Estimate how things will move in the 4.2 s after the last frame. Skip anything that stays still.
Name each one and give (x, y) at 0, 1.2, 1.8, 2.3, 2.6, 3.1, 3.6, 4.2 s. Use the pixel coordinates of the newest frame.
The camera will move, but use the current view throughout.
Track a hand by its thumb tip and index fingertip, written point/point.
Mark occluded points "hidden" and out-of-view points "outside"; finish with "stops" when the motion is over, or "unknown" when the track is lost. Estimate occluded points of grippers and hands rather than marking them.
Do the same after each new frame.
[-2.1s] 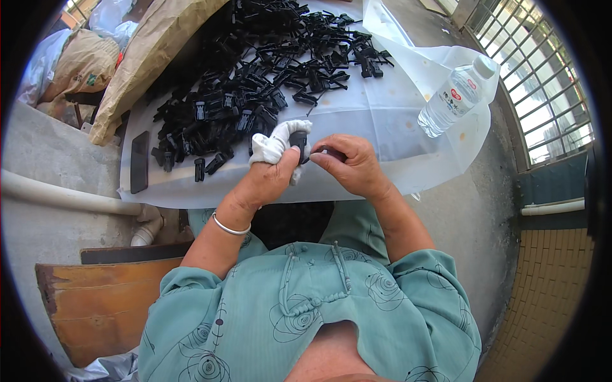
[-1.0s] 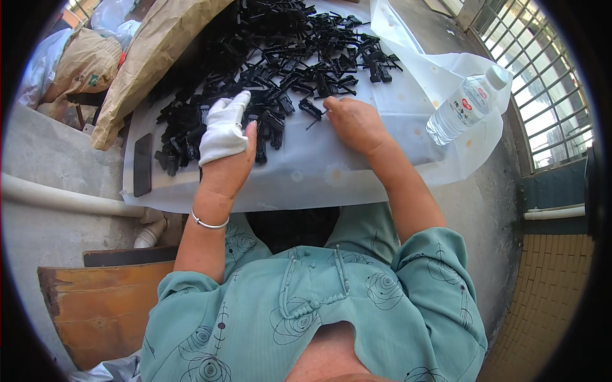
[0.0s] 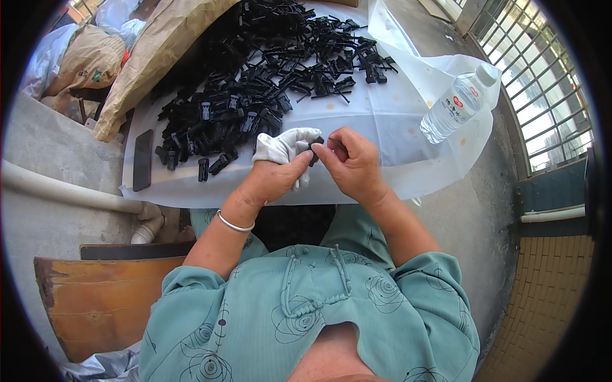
black plastic clip: (316, 148) (296, 141) (303, 148) hidden hidden hidden hidden hidden
black plastic clip: hidden hidden hidden hidden (324, 88) (333, 130) (314, 142) (310, 145)
left hand: (313, 155)/(316, 139) (304, 147)/(302, 126) (306, 159)/(313, 142) (280, 129)/(282, 98) (264, 121)/(256, 93) (302, 156)/(301, 138) (315, 150)/(316, 134) (314, 156)/(316, 139)
right hand: (311, 152)/(326, 149) (317, 141)/(315, 148) (311, 150)/(319, 155) (322, 115)/(326, 118) (322, 94)/(328, 79) (358, 140)/(364, 129) (326, 161)/(332, 159) (319, 146)/(325, 156)

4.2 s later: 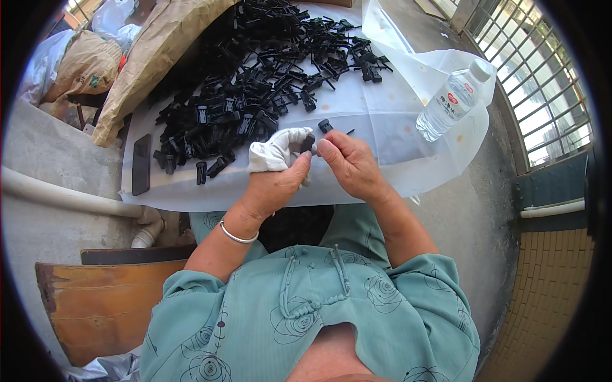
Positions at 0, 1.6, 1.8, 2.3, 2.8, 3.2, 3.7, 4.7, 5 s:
black plastic clip: (326, 127) (327, 128) (330, 129) (299, 146) (301, 147) (300, 151) (283, 140) (293, 151) (281, 144)
left hand: (310, 156)/(312, 139) (275, 134)/(268, 103) (260, 128)/(246, 95) (301, 144)/(300, 134) (304, 158)/(306, 141) (300, 161)/(303, 140) (287, 143)/(289, 126) (298, 161)/(299, 144) (288, 155)/(295, 138)
right hand: (315, 146)/(322, 156) (322, 134)/(330, 136) (327, 132)/(339, 129) (299, 168)/(308, 165) (310, 147)/(315, 160) (302, 149)/(303, 162) (313, 162)/(313, 158) (297, 152)/(302, 164) (295, 152)/(299, 167)

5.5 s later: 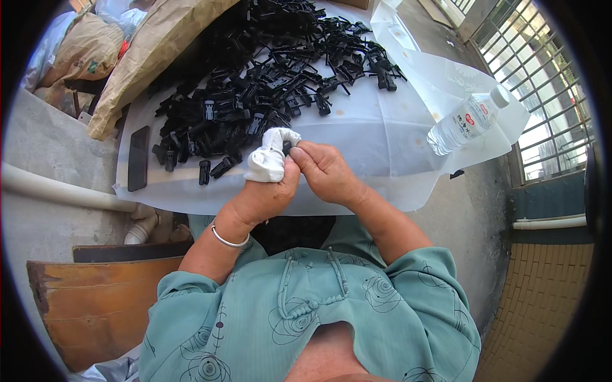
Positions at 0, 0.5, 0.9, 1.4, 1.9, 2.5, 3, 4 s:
bunch of black plastic clips: hidden (304, 81) (338, 125) (357, 124) stops
black plastic clip: hidden hidden (351, 156) (371, 130) (322, 215) (322, 153) (328, 154) (324, 160)
left hand: (294, 157)/(297, 140) (253, 128)/(247, 100) (287, 159)/(287, 139) (310, 176)/(314, 158) (317, 213)/(330, 209) (317, 151)/(314, 138) (326, 166)/(324, 147) (320, 165)/(331, 141)
right hand: (294, 151)/(298, 163) (297, 75)/(301, 68) (346, 103)/(350, 96) (358, 141)/(360, 136) (327, 182)/(327, 178) (315, 185)/(321, 173) (331, 158)/(332, 167) (349, 157)/(352, 154)

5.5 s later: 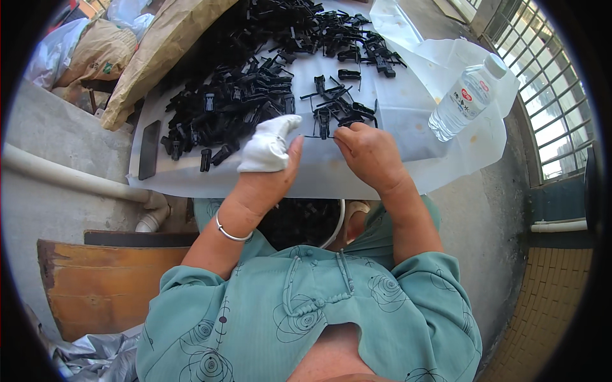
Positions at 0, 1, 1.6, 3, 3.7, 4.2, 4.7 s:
black plastic clip: (323, 122) (312, 136) (296, 120) hidden hidden hidden hidden
black plastic clip: (363, 111) (363, 111) (363, 111) (358, 115) (332, 121) (330, 127) (331, 122)
left hand: (299, 138)/(294, 114) (316, 150)/(316, 130) (304, 126)/(300, 107) (298, 139)/(294, 115) (329, 134)/(324, 112) (328, 140)/(331, 124) (322, 135)/(325, 116)
right hand: (340, 142)/(341, 138) (321, 138)/(328, 147) (322, 139)/(322, 140) (369, 120)/(370, 113) (349, 142)/(354, 138) (335, 124)/(339, 133) (329, 128)/(326, 137)

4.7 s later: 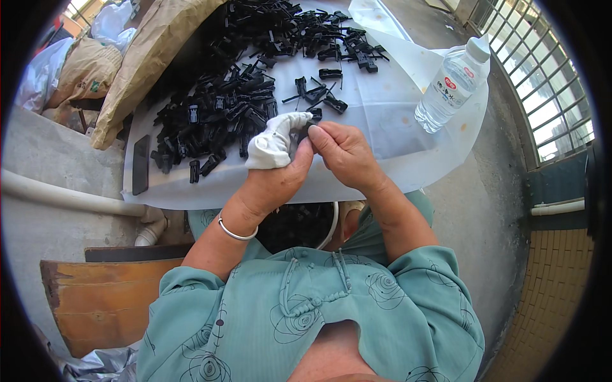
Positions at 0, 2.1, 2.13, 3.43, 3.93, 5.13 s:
black plastic clip: hidden (302, 131) (303, 131) (292, 139) (284, 138) hidden
left hand: (305, 138)/(306, 119) (299, 137)/(301, 123) (299, 138)/(302, 124) (295, 151)/(304, 134) (290, 148)/(293, 127) (308, 127)/(309, 114)
right hand: (311, 131)/(309, 140) (297, 156)/(304, 136) (297, 151)/(307, 135) (300, 139)/(311, 143) (293, 141)/(301, 148) (309, 126)/(320, 122)

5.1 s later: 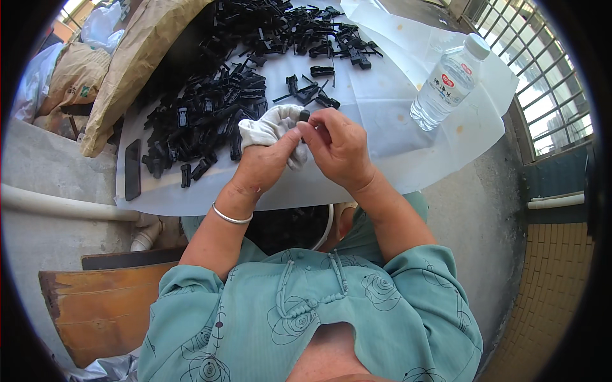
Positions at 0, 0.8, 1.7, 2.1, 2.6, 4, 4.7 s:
black plastic clip: (303, 118) (294, 129) (271, 126) (267, 125) (276, 134) hidden hidden
black plastic clip: (328, 102) (328, 102) (328, 102) (328, 102) (328, 102) (298, 132) (286, 134)
left hand: (300, 127)/(301, 114) (298, 142)/(296, 127) (280, 136)/(274, 117) (272, 132)/(278, 110) (283, 146)/(290, 129) (291, 133)/(295, 119) (288, 142)/(289, 121)
right hand: (301, 126)/(312, 122) (299, 132)/(300, 148) (294, 136)/(292, 140) (300, 143)/(301, 138) (294, 141)/(300, 145) (294, 137)/(304, 134) (291, 133)/(290, 146)

